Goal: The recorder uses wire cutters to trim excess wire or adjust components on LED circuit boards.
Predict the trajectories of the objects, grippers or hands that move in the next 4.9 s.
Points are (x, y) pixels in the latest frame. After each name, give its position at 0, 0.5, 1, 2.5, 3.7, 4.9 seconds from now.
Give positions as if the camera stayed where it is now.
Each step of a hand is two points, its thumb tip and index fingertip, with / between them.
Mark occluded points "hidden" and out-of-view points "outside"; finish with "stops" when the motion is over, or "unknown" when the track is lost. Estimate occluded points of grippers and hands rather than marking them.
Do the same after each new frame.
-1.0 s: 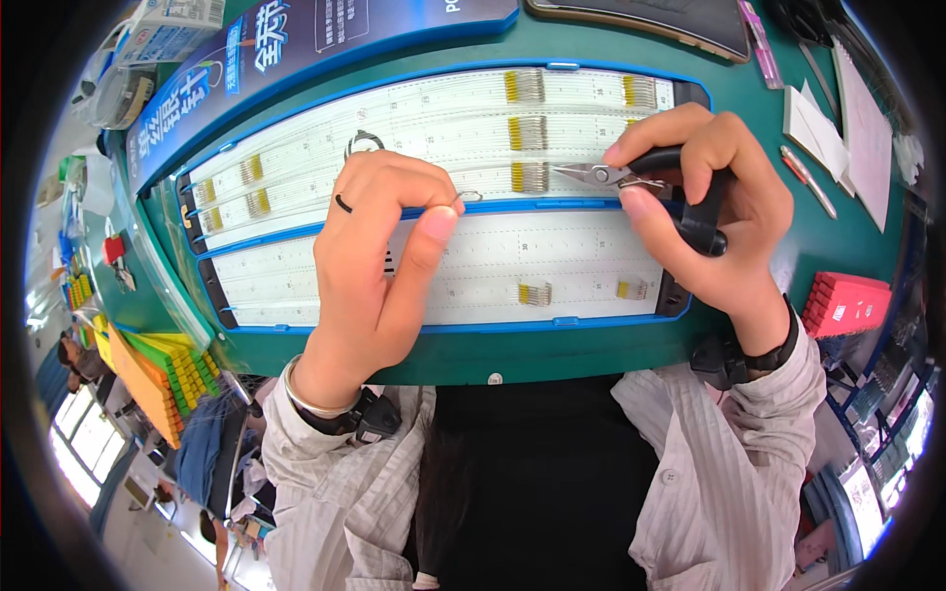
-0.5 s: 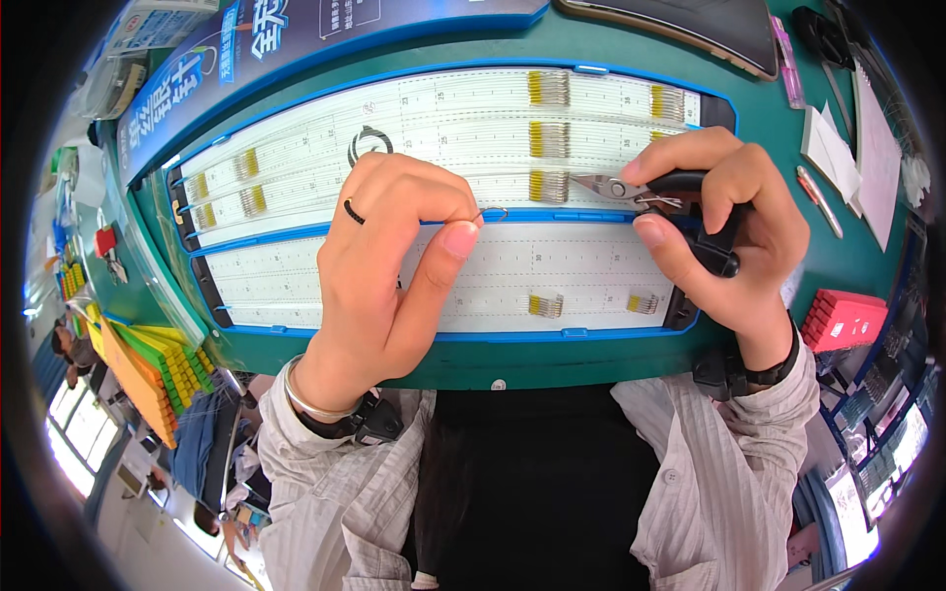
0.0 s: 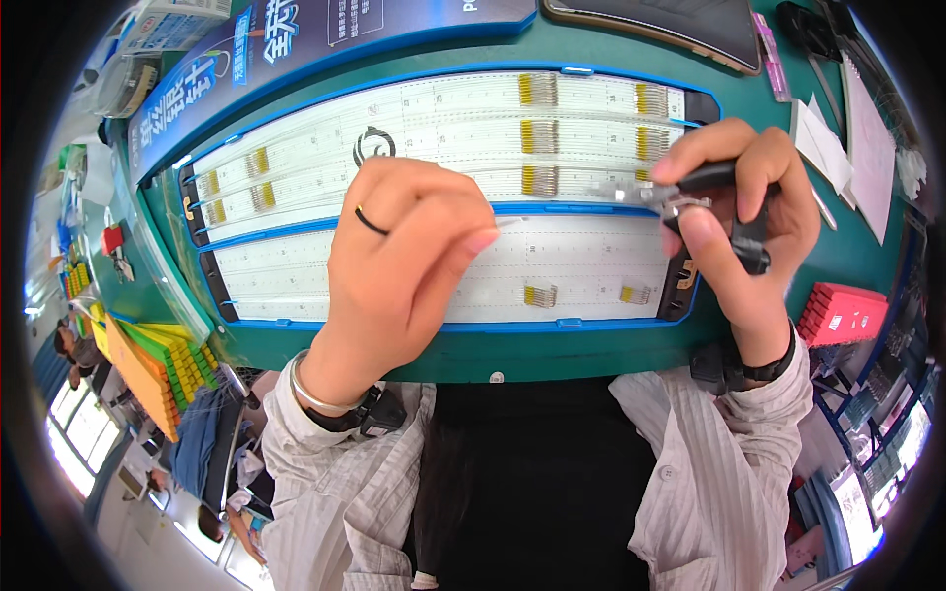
black-handled pliers: (677, 197) (682, 285) (704, 310) (711, 289) (733, 274) hidden
small metal fishing hook with line: (513, 222) (570, 266) (598, 282) (646, 278) hidden hidden
left hand: (476, 232)/(478, 224) (517, 269)/(527, 260) (546, 283)/(559, 276) (549, 342)/(602, 281) (545, 322)/(505, 314) (405, 532)/(463, 527)
right hand: (673, 216)/(737, 205) (685, 320)/(754, 298) (720, 332)/(776, 314) (723, 295)/(760, 302) (735, 281)/(773, 280) unknown

